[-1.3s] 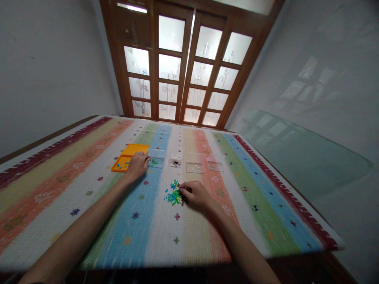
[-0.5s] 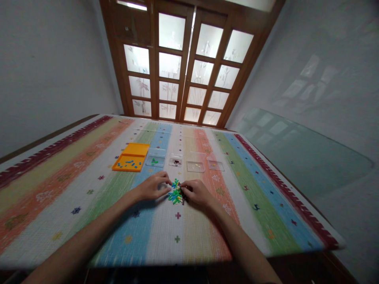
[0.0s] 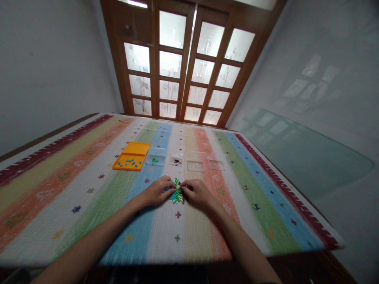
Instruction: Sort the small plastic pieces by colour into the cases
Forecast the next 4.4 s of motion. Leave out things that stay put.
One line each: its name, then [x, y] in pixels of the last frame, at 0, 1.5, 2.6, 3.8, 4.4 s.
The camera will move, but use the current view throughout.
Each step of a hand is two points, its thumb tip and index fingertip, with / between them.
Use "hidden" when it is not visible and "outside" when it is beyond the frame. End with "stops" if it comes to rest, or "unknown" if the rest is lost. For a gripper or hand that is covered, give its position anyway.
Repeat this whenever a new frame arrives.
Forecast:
small green plastic piece: hidden hidden [172, 194] [153, 156] hidden
left hand: [174, 191]/[176, 192] [171, 186]/[173, 188] [168, 197]/[173, 196] [153, 158]/[153, 156] [163, 184]/[165, 182]

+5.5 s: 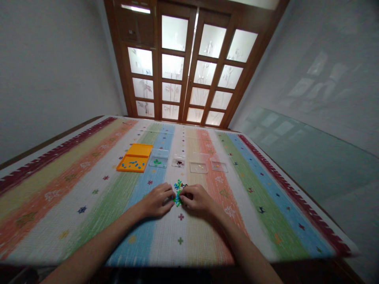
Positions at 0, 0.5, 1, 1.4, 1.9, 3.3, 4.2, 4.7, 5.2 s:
small green plastic piece: hidden hidden hidden [175, 197] [159, 161] hidden hidden hidden hidden
small blue plastic piece: hidden hidden hidden hidden hidden [169, 194] [132, 163] hidden hidden
left hand: [173, 203]/[175, 202] [175, 203]/[178, 202] [175, 201]/[176, 202] [174, 200]/[176, 202] [158, 162]/[159, 161] [168, 194]/[167, 195] [132, 161]/[130, 164] [162, 190]/[165, 189] [170, 196]/[172, 198]

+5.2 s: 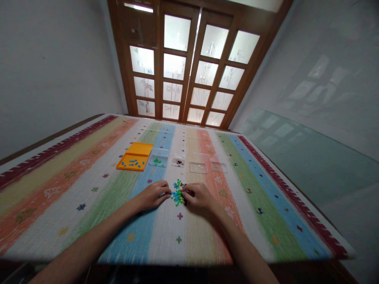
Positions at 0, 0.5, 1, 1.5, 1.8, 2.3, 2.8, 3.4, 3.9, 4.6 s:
small blue plastic piece: [171, 194] [165, 188] [142, 161] [131, 158] [131, 160] hidden hidden hidden hidden hidden
small blue plastic piece: hidden hidden hidden hidden hidden hidden [173, 192] [142, 164] [134, 162] hidden
left hand: [169, 195]/[171, 197] [163, 188]/[163, 191] [141, 161]/[141, 162] [130, 158]/[131, 159] [130, 160]/[131, 159] [166, 190]/[169, 190] [173, 194]/[174, 196] [141, 164]/[142, 166] [133, 163]/[135, 162] [174, 187]/[176, 185]

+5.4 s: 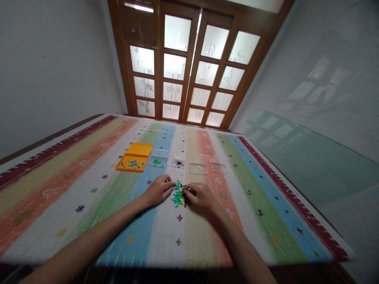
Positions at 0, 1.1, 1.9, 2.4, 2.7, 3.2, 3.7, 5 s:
small blue plastic piece: [175, 186] [169, 183] [139, 159] hidden hidden hidden hidden hidden
left hand: [173, 188]/[177, 186] [169, 183]/[169, 186] [138, 161]/[139, 162] [135, 156]/[139, 155] [170, 182]/[174, 182] [177, 189]/[178, 190] [161, 174]/[162, 173] [174, 188]/[175, 189]

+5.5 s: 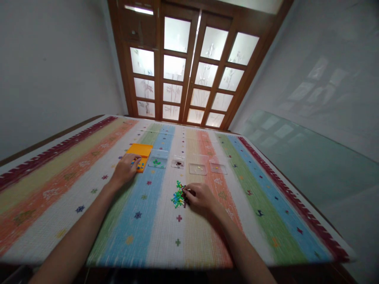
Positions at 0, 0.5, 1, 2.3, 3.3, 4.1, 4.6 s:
small blue plastic piece: [141, 158] [131, 161] [130, 162] hidden hidden hidden hidden
left hand: [139, 160]/[141, 160] [130, 163]/[132, 162] [129, 164]/[130, 163] [166, 177]/[171, 176] [178, 181]/[178, 184] stops

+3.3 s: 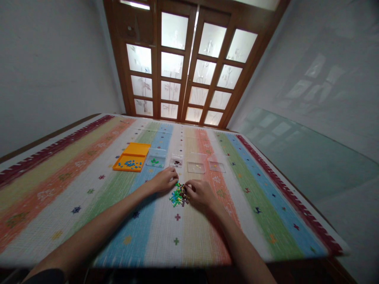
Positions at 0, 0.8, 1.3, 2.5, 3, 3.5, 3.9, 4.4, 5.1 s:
small blue plastic piece: hidden hidden hidden hidden hidden [175, 191] [174, 193] [174, 193] [144, 162]
left hand: [176, 180]/[177, 183] [176, 182]/[179, 185] [176, 182]/[177, 184] [146, 176]/[147, 178] [172, 193]/[173, 197] [172, 193]/[175, 197] [172, 194]/[175, 198] [172, 195]/[174, 197] [144, 164]/[143, 164]

